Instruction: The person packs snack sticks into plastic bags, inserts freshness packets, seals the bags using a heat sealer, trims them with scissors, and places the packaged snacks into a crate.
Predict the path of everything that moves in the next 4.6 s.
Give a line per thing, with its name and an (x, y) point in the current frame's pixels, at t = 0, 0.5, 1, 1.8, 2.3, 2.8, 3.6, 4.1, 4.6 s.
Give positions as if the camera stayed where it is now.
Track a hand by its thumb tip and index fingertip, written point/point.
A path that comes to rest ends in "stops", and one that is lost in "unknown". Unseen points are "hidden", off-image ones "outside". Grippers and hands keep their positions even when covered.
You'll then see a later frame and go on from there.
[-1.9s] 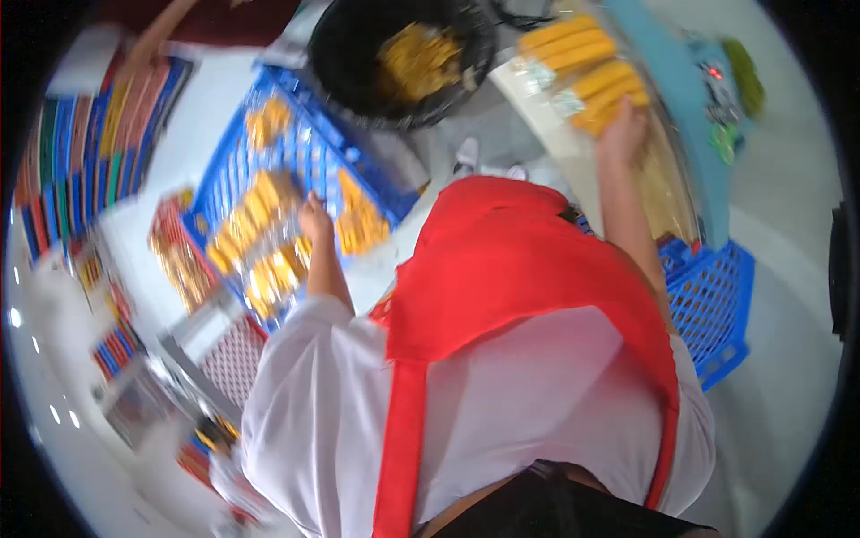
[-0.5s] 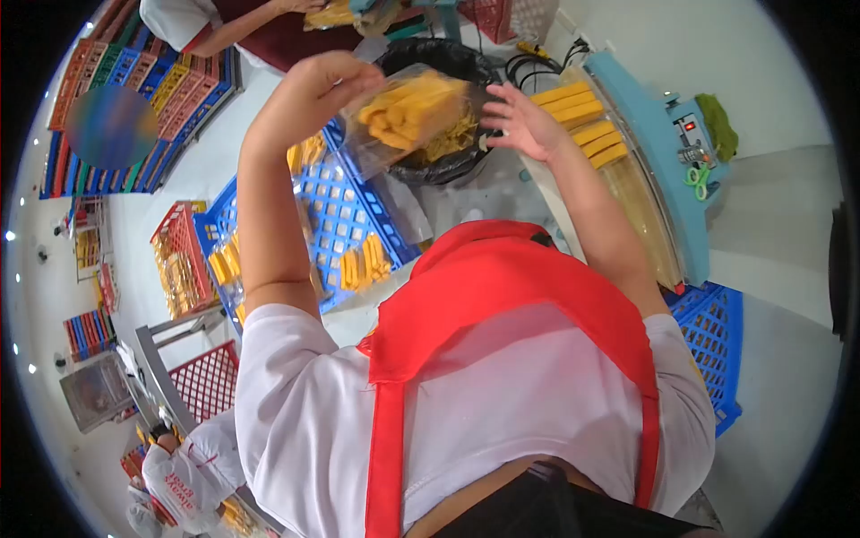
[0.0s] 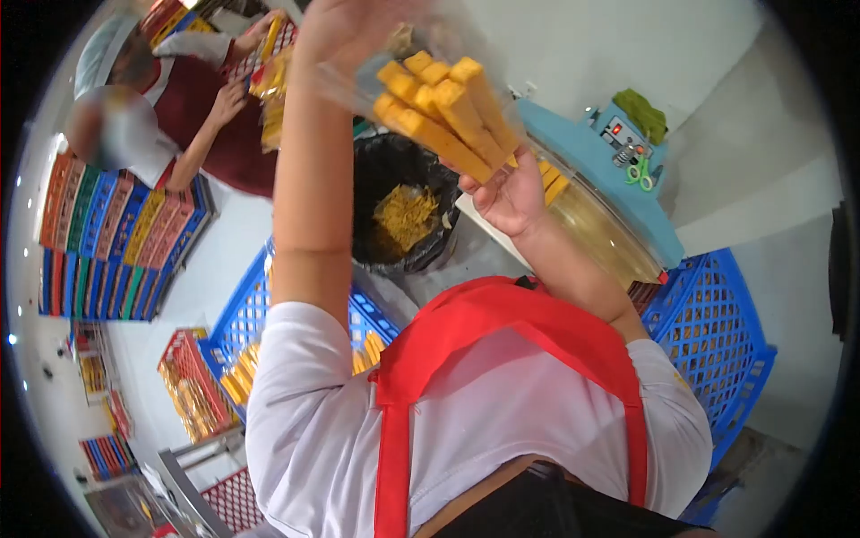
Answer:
clear bag of yellow snack sticks: (443, 114) (477, 69) (493, 63) (515, 88) (502, 64) (474, 82) (560, 135) (612, 217) (597, 243)
left hand: outside (360, 71)/(405, 14) (473, 58)/(453, 9) (510, 104)/(480, 21) (519, 116)/(454, 39) (458, 61)/(509, 60) (549, 137)/(504, 77) (603, 221)/(609, 209) (593, 229)/(596, 225)
right hand: (508, 137)/(468, 136) (544, 112)/(504, 92) (564, 94)/(506, 81) (534, 140)/(531, 81) (520, 124)/(541, 74) (456, 35)/(464, 55) (569, 126)/(568, 76) (618, 224)/(623, 208) (623, 253)/(620, 244)

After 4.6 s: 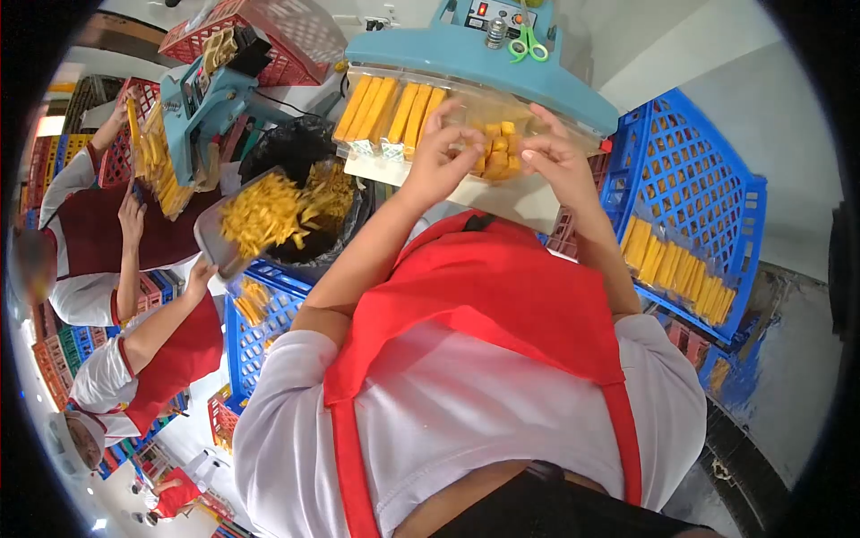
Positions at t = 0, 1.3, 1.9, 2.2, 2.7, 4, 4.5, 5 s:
clear bag of yellow snack sticks: (497, 148) (503, 182) (501, 196) (512, 195) (527, 190) (496, 142) (461, 131) (450, 142)
left hand: (477, 142)/(479, 135) (500, 149)/(511, 140) (501, 156)/(507, 149) (500, 150)/(503, 144) (513, 148)/(516, 143) (491, 111)/(473, 94) (321, 242)/(313, 233) (347, 346)/(337, 353)
right hand: (527, 151)/(520, 142) (524, 140)/(524, 119) (520, 159)/(515, 156) (535, 158)/(527, 154) (549, 153)/(543, 155) (503, 124)/(518, 115) (474, 111)/(491, 103) (474, 113)/(475, 106)

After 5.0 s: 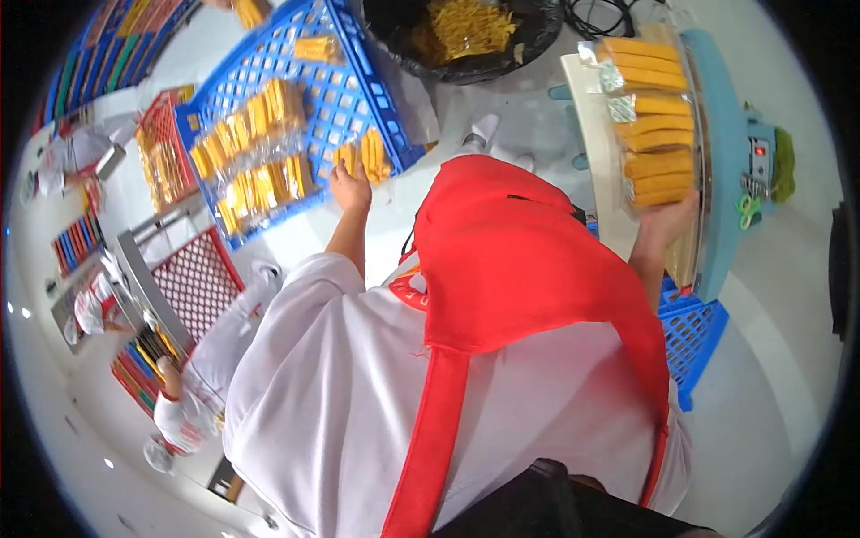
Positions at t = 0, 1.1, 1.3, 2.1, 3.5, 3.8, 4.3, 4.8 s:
clear bag of yellow snack sticks: (658, 178) (684, 210) stops
clear bag of yellow snack sticks: (375, 155) (323, 140) (381, 86) (774, 61) hidden hidden hidden hidden
left hand: (358, 165)/(340, 160) (299, 122)/(296, 124) (349, 68)/(358, 56) unknown
right hand: (687, 188)/(687, 177) (586, 118)/(577, 103) (600, 38)/(577, 22) (805, 141)/(782, 70) unknown

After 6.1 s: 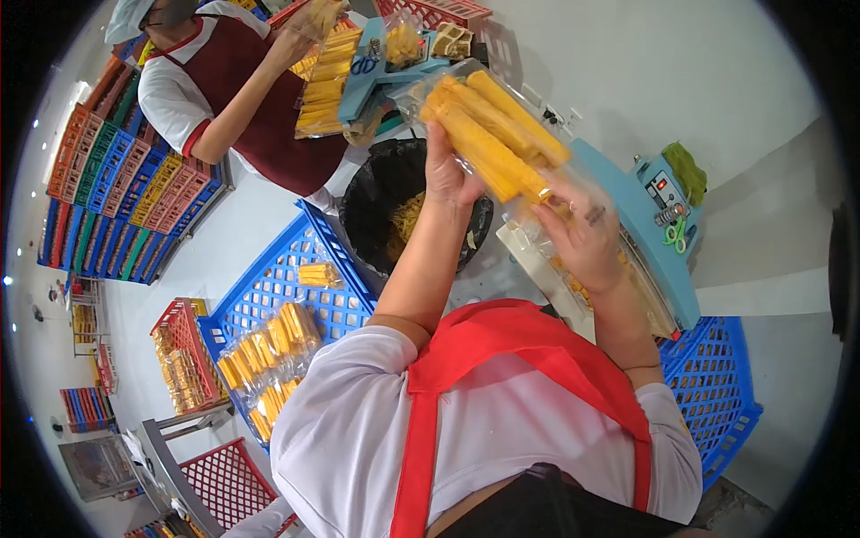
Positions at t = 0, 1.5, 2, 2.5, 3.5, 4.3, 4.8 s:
clear bag of yellow snack sticks: (494, 137) (504, 134) (559, 154) (511, 140) (503, 128) (525, 158) (689, 279)
left hand: (426, 121)/(465, 93) (446, 121)/(490, 111) (560, 188)/(534, 106) (484, 148)/(515, 118) (491, 129)/(463, 75) (506, 129)/(545, 125) (674, 286)/(694, 229)
right hand: (539, 207)/(548, 179) (552, 176)/(549, 153) (578, 105)/(570, 106) (576, 160)/(523, 166) (551, 186)/(561, 133) (503, 103)/(510, 119) (690, 298)/(719, 279)

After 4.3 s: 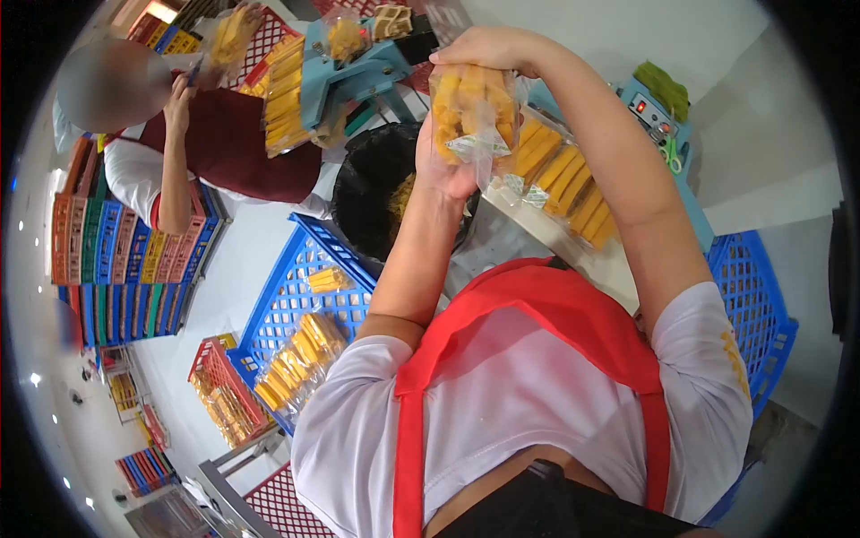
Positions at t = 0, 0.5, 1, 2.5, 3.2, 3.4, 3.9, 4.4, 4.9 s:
clear bag of yellow snack sticks: (473, 113) (683, 198) (682, 247) (649, 280) (644, 285) (648, 286) (648, 283) (645, 290) (641, 295)
left hand: (442, 90)/(481, 73) (674, 209)/(679, 143) (674, 253)/(685, 223) (661, 251)/(666, 249) (651, 247)/(655, 244) (658, 244)/(661, 242) (662, 248)/(665, 247) (669, 259)/(671, 258) (665, 266)/(664, 262)
right hand: (434, 65)/(450, 79) (694, 219)/(721, 193) (693, 270)/(708, 258) (688, 259)/(692, 244) (669, 254)/(671, 236) (677, 254)/(680, 238) (683, 253)/(687, 240) (675, 267)/(668, 264) (674, 276)/(669, 274)

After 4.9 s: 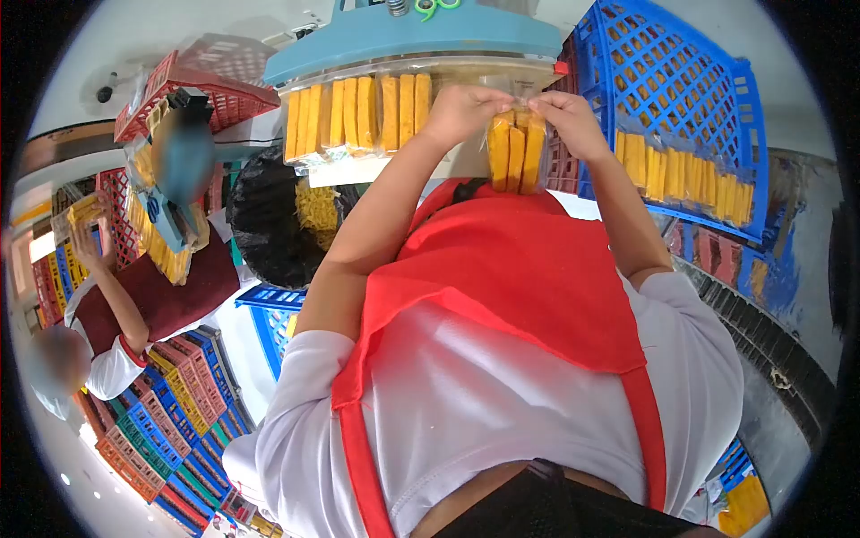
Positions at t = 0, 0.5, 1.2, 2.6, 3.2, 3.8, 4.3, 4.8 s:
clear bag of yellow snack sticks: (516, 149) (516, 132) (501, 107) (461, 107) (452, 111) (437, 100) stops
clear bag of yellow snack sticks: hidden hidden hidden hidden (400, 343) (400, 343) (400, 343) (321, 360)
left hand: (507, 106)/(506, 101) (503, 98)/(493, 85) (484, 72)/(468, 64) (323, 265)/(317, 256) (337, 312)/(336, 313) (398, 346)/(380, 357) (414, 361)/(422, 357) (302, 374)/(304, 372)
right hand: (532, 105)/(527, 106) (527, 84)/(523, 88) (508, 81)/(516, 70) (475, 82)/(488, 71) (483, 77)/(473, 74) (325, 117)/(331, 113) (273, 207)/(276, 203) (250, 244)/(253, 242)

